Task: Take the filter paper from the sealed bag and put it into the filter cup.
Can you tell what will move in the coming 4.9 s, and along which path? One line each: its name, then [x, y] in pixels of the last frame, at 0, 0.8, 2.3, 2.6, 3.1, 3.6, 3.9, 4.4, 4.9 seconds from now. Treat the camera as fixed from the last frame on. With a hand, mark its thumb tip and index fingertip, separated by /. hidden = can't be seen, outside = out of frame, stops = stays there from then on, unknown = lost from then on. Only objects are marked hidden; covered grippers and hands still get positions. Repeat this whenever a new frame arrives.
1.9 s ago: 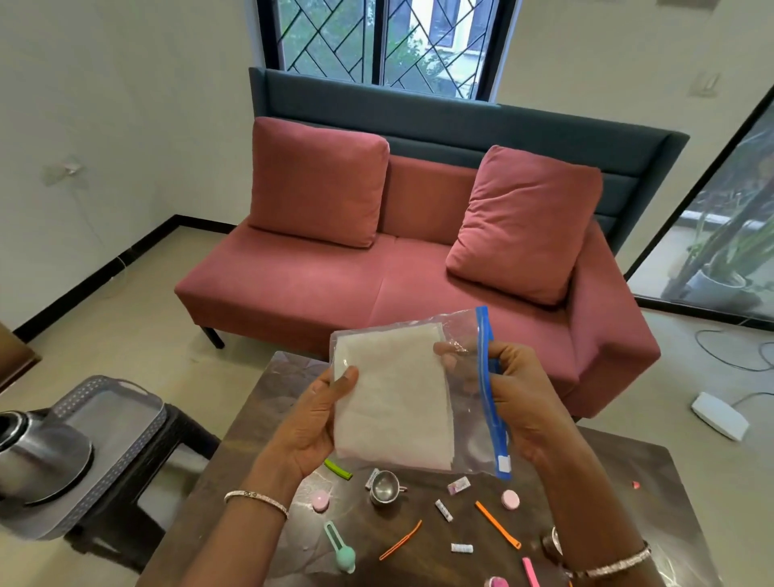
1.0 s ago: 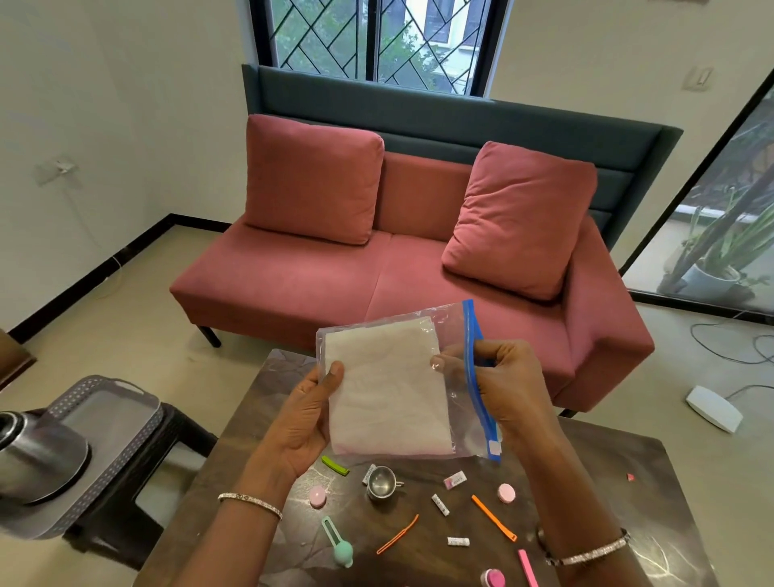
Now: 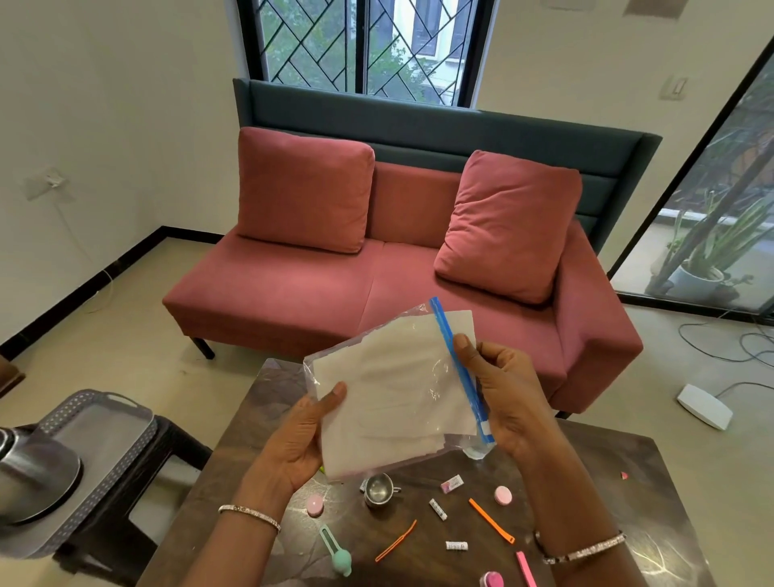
clear zip bag with blue seal: [394, 390] [365, 393] [369, 486] [279, 550] [248, 530] [240, 519] stops
white filter paper sheet: [411, 378] [483, 398] [384, 506] [359, 469] [323, 441] [302, 413] [309, 414] [340, 436] [406, 448]
left hand: [349, 387]/[358, 380] [326, 401]/[338, 400] [336, 471]/[336, 462] [248, 500]/[255, 501] [226, 468]/[229, 475] [267, 414]/[280, 436] [294, 401]/[309, 406] [329, 415]/[331, 400] [391, 449]/[384, 436]
right hand: [455, 337]/[444, 352] [486, 366]/[475, 367] [373, 450]/[375, 464] [357, 453]/[349, 440] [332, 430]/[319, 418] [315, 403]/[313, 391] [324, 400]/[327, 383] [357, 442]/[364, 441] [423, 457]/[431, 449]

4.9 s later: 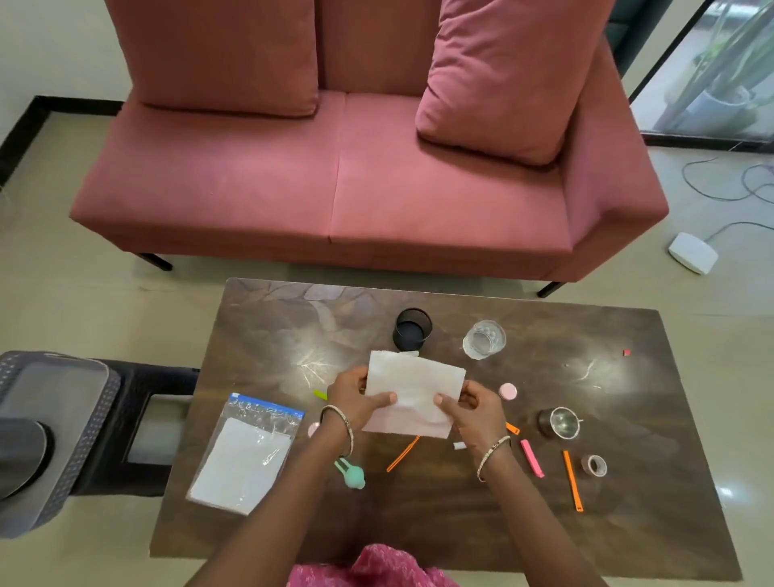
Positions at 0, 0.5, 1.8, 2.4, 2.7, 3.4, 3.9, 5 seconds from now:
white filter paper sheet: [412, 393] [423, 340] [421, 301] [416, 308] [415, 310] [412, 314] [416, 315] [424, 324]
left hand: [395, 399]/[384, 381] [406, 347]/[399, 341] [405, 331]/[403, 328] [403, 313]/[397, 308] [397, 319]/[396, 316] [398, 325]/[401, 320] [400, 327]/[397, 313] [410, 339]/[406, 328]
right hand: [434, 401]/[442, 391] [440, 354]/[447, 350] [421, 323]/[431, 320] [420, 327]/[433, 319] [427, 318]/[433, 321] [426, 328]/[429, 321] [425, 324]/[431, 322] [429, 334]/[437, 328]

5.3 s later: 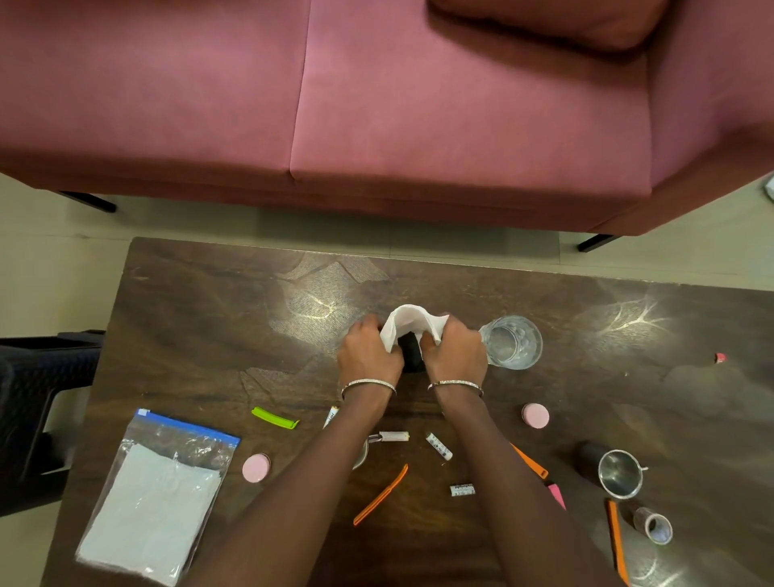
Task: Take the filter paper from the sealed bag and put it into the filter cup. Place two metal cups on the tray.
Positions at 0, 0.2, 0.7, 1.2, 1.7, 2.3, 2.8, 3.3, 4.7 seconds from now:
left hand: [391, 346]/[387, 332] [394, 344]/[383, 329] [386, 337]/[381, 331] [386, 346]/[373, 345] [397, 348]/[373, 344] [390, 334]/[377, 334] [388, 344]/[385, 340] [340, 395]/[342, 397] [346, 483]/[342, 430]
right hand: [430, 332]/[434, 326] [428, 336]/[438, 337] [433, 331]/[441, 333] [434, 337]/[437, 341] [429, 332]/[446, 337] [423, 342]/[433, 343] [422, 345]/[433, 348] [435, 378]/[440, 393] [409, 585]/outside

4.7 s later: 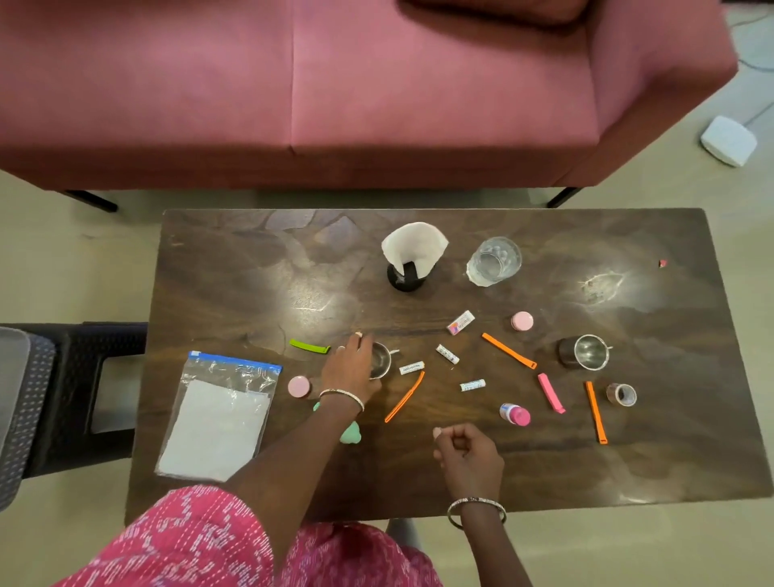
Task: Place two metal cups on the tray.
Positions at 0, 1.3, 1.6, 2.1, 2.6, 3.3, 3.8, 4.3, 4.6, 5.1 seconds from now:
small steel cup with handle: [377, 361] [471, 378] [459, 414] [318, 529] outside outside outside outside outside outside
small steel cup with handle: [585, 352] [592, 356] [553, 396] [404, 495] outside outside outside outside outside outside
left hand: [378, 380]/[370, 341] [485, 395]/[463, 367] [478, 432]/[446, 396] [354, 539]/[309, 499] outside outside outside outside outside outside
right hand: [439, 432]/[441, 443] [577, 366]/[600, 347] [536, 418]/[555, 374] [388, 537]/[394, 460] outside outside outside outside outside outside

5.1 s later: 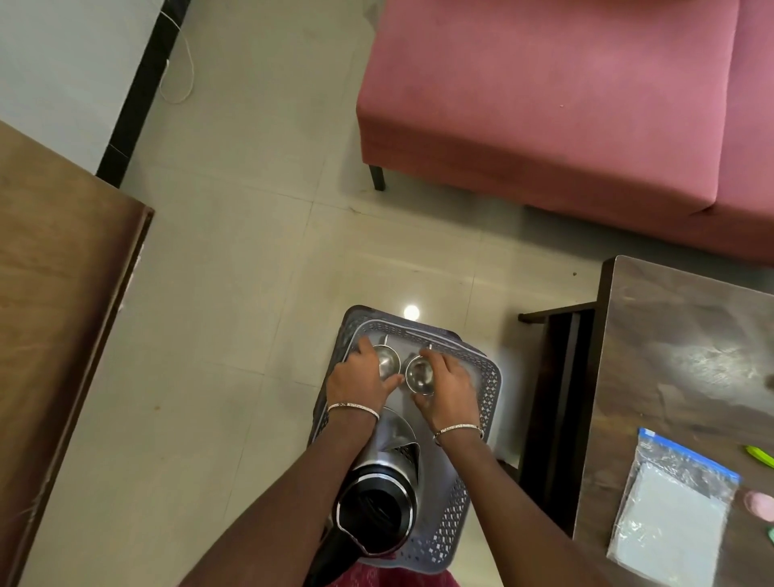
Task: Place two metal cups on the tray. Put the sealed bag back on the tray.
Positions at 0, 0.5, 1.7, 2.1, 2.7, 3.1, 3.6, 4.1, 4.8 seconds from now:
clear zip bag with blue seal: [675, 513] [675, 513] [675, 513] [675, 513] [676, 519] [668, 519] outside outside hidden
left hand: [401, 376]/[362, 345] [385, 383]/[353, 353] outside outside [668, 461]/[676, 455] [667, 449]/[661, 451] outside outside unknown
right hand: [414, 397]/[420, 354] [435, 413]/[438, 370] outside outside [744, 543]/[726, 503] [737, 540]/[715, 502] outside outside unknown

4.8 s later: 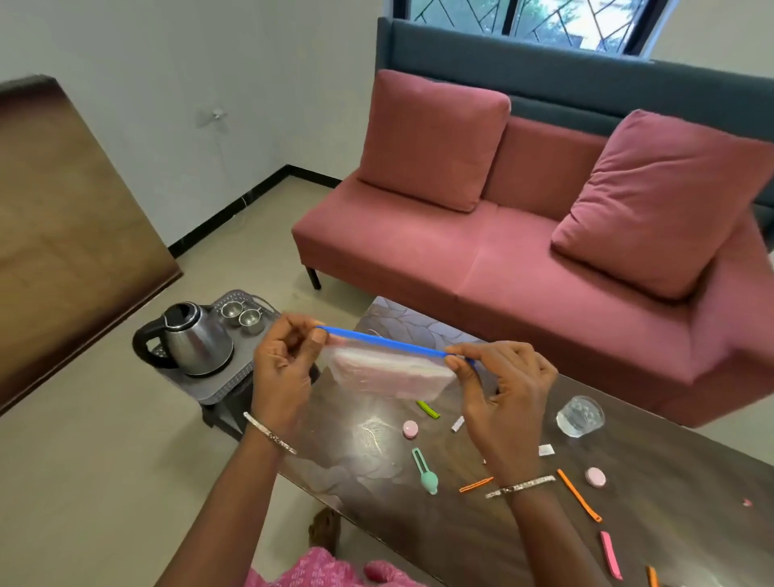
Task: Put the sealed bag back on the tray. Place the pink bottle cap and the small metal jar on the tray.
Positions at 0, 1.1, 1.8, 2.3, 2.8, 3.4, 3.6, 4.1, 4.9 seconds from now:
clear zip bag with blue seal: [389, 366] [150, 354] [204, 268] [219, 288] [228, 306] stops
left hand: [325, 333]/[324, 331] [83, 319]/[85, 325] [165, 244]/[167, 249] [191, 262]/[191, 265] [204, 279]/[204, 282] [187, 277]/[187, 281] [182, 280]/[183, 281] [187, 315]/[189, 316] [354, 432]/[360, 434]
right hand: [452, 353]/[450, 354] [166, 315]/[167, 316] [224, 258]/[219, 260] [237, 280]/[234, 285] [244, 301]/[243, 308] [237, 296]/[255, 305] [235, 302]/[255, 307] [238, 356]/[237, 351] [411, 502]/[407, 491]

